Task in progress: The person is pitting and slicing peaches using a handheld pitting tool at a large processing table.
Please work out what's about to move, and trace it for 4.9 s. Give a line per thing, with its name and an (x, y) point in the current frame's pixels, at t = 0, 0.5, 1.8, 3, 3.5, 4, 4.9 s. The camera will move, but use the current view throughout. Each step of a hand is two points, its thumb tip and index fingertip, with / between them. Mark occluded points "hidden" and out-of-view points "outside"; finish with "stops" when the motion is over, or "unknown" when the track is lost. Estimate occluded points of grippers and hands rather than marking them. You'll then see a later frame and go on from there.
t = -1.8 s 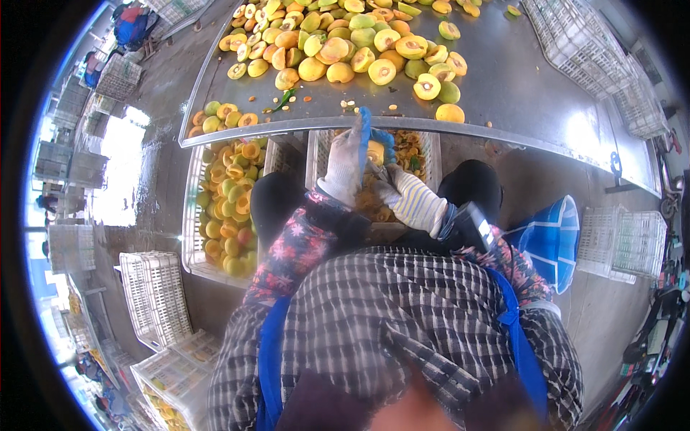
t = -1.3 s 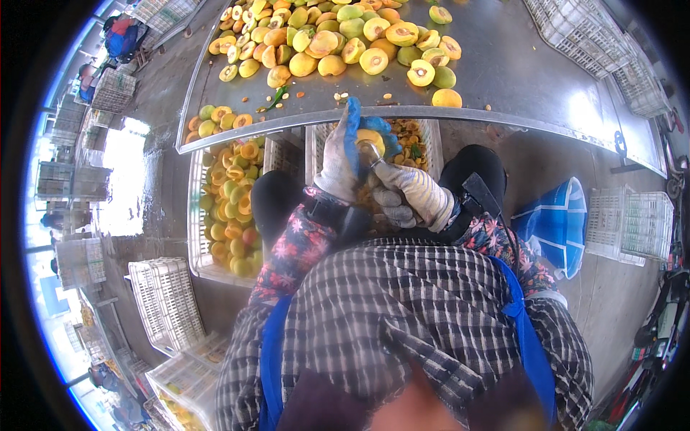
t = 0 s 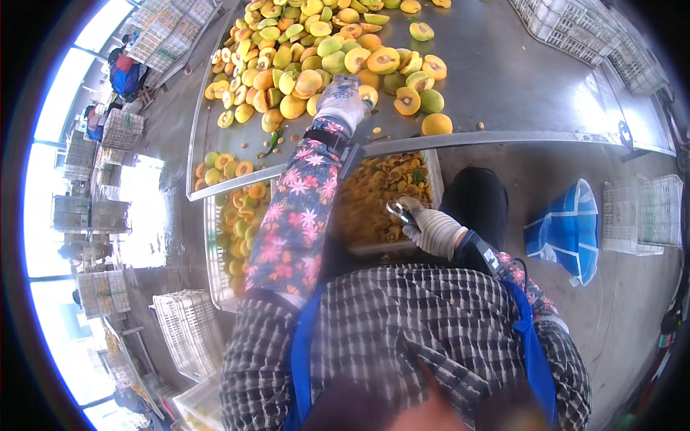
metal pitting tool: (401, 212) (392, 178) (364, 190) (371, 192) (382, 196) (383, 196) (387, 200)
yellow peach half: (367, 96) (330, 128) (354, 167) (361, 173) (375, 178) (378, 176) (382, 184)
left hand: (372, 103)/(352, 79) (306, 115)/(326, 104) (350, 171)/(342, 150) (348, 167)/(360, 152) (354, 155)/(376, 158) (353, 159)/(372, 152) (354, 157)/(382, 164)
right hand: (408, 229)/(405, 212) (400, 204)/(397, 181) (363, 211)/(355, 196) (367, 200)/(372, 215) (379, 201)/(379, 221) (376, 210)/(373, 204) (384, 206)/(386, 224)

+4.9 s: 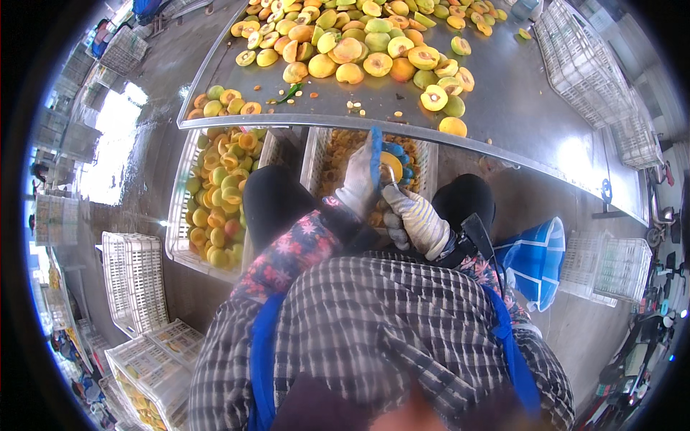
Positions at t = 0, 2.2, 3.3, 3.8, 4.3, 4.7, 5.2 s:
metal pitting tool: (394, 182) (398, 181) (428, 168) (376, 149) (375, 168) (371, 168) (378, 169)
small yellow peach half: (433, 98) (433, 98) (375, 97) (363, 137) (367, 148) (371, 150) (376, 154)
left hand: (375, 131)/(395, 148) (210, 157)/(209, 142) (362, 85)/(372, 86) (343, 115)/(373, 112) (345, 114)/(380, 127) (342, 118)/(381, 129) (364, 114)/(387, 136)
right hand: (391, 187)/(385, 205) (404, 199)/(411, 193) (419, 185)/(419, 175) (381, 169)/(390, 156) (383, 182)/(388, 169) (376, 187)/(371, 172) (391, 175)/(380, 196)

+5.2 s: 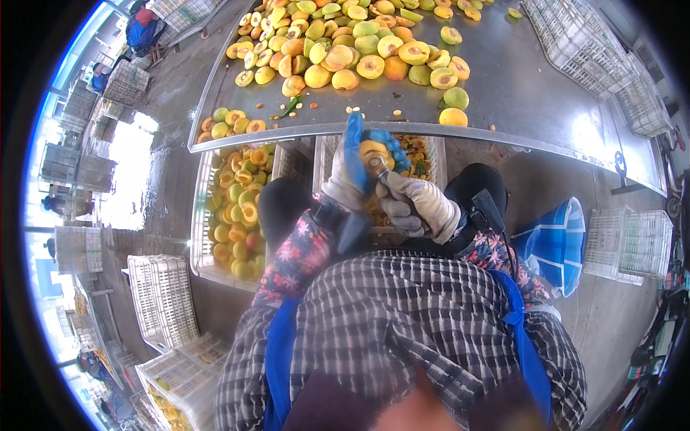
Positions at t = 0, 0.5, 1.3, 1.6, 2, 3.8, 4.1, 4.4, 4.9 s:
metal pitting tool: (381, 169) (394, 191) (397, 193) (408, 169) (395, 143) (409, 184) (404, 178) (398, 186) (415, 179)
orange-yellow peach half: (453, 119) (453, 119) (438, 112) (378, 100) (381, 121) (290, 153) hidden hidden hidden
green-skinned peach half: (456, 98) (456, 98) (456, 98) (456, 98) (456, 98) (456, 98) (456, 98) (458, 95) (406, 94)
left hand: (360, 118)/(385, 136) (253, 158)/(247, 142) (448, 102)/(437, 96) (356, 76)/(383, 75) (361, 101)/(386, 94) (290, 145)/(284, 130) (317, 116)/(316, 102) (461, 105)/(467, 89) (399, 72)/(419, 78)
right hand: (393, 173)/(385, 195) (395, 200)/(394, 195) (404, 204)/(400, 190) (408, 188)/(408, 178) (398, 158)/(407, 140) (408, 199)/(406, 199) (403, 193)/(397, 186) (396, 199)/(390, 191) (417, 189)/(406, 178)

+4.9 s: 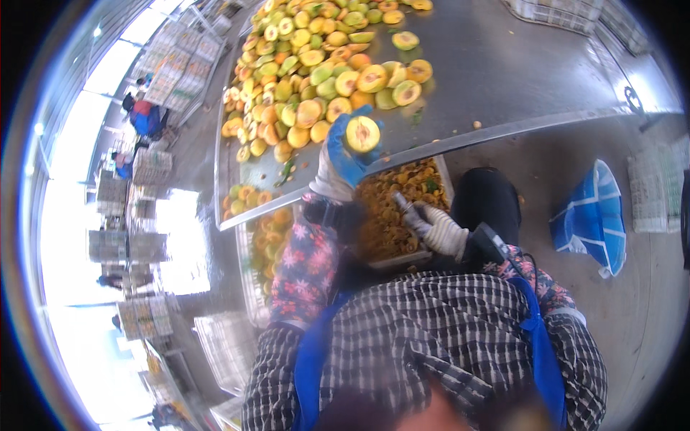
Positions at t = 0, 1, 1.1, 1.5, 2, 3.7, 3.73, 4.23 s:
metal pitting tool: (406, 208) (366, 215) (368, 216) (357, 211) (357, 225) (363, 227) (362, 228) (389, 204)
green-skinned peach half: (362, 134) (344, 204) (346, 205) (338, 206) (344, 211) (357, 212) (354, 211) (270, 234)
left hand: (344, 118)/(368, 112) (352, 202)/(348, 185) (350, 200)/(346, 187) (303, 203)/(331, 181) (307, 203)/(326, 186) (334, 192)/(347, 177) (330, 190)/(347, 179) (258, 226)/(261, 216)
right hand: (409, 218)/(399, 209) (377, 230)/(377, 209) (374, 234)/(374, 216) (360, 230)/(355, 218) (359, 231)/(358, 230) (366, 235)/(371, 255) (366, 237)/(370, 257) (388, 213)/(390, 218)

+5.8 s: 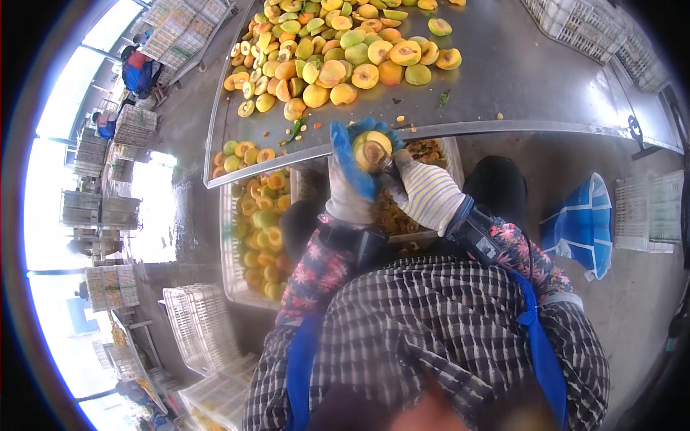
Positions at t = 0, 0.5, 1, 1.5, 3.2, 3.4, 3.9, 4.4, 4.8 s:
metal pitting tool: (384, 165) (389, 165) (386, 176) (391, 173) (419, 165) (443, 116) (459, 47) (465, 7) outside
yellow-green peach half: (372, 150) (370, 155) (375, 158) (376, 165) (341, 169) hidden hidden hidden hidden
heap of peach halves: (327, 50) (327, 50) (327, 50) (327, 50) (327, 50) (327, 50) (341, 29) (343, 28) (362, 50)
left hand: (344, 130)/(370, 125) (370, 143)/(369, 125) (351, 140)/(375, 139) (380, 159)/(377, 139) (320, 169)/(317, 155) (248, 191)/(247, 176) (338, 69)/(323, 66) (294, 24)/(285, 26) outside
right hand: (391, 182)/(399, 166) (392, 180)/(397, 158) (395, 192)/(396, 177) (392, 189)/(390, 177) (420, 184)/(411, 173) (447, 141)/(444, 131) (450, 51)/(452, 52) (456, 11)/(461, 11) outside

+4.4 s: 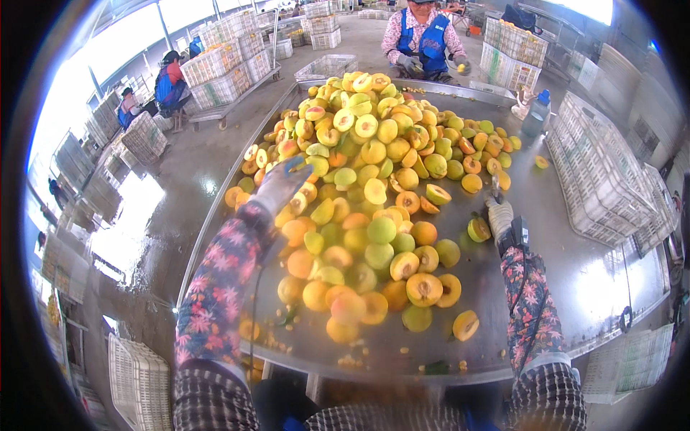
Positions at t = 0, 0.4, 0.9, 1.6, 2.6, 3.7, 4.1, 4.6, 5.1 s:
metal pitting tool: (496, 190) (457, 151) (428, 137) (425, 123) (376, 169) (462, 218) (470, 294) (377, 406) (369, 407)
large yellow peach half: hidden hidden hidden hidden hidden (356, 177) (298, 253) (351, 410) (348, 405)
heap of peach halves: (364, 189) (375, 211) (380, 234) (361, 276) (365, 280) (376, 284) stops
left hand: (313, 173)/(304, 164) (325, 120)/(345, 104) (369, 141)/(379, 134) (294, 141)/(298, 125) (341, 202)/(363, 194) (341, 196)/(350, 183) (276, 231)/(308, 230) (366, 405)/(319, 381) (355, 406)/(333, 374)
right hand: (486, 195)/(490, 192) (445, 153)/(448, 148) (417, 140)/(409, 139) (426, 130)/(428, 129) (377, 182)/(367, 175) (460, 230)/(459, 220) (461, 308)/(463, 289) (381, 420)/(387, 402) (376, 418)/(381, 404)

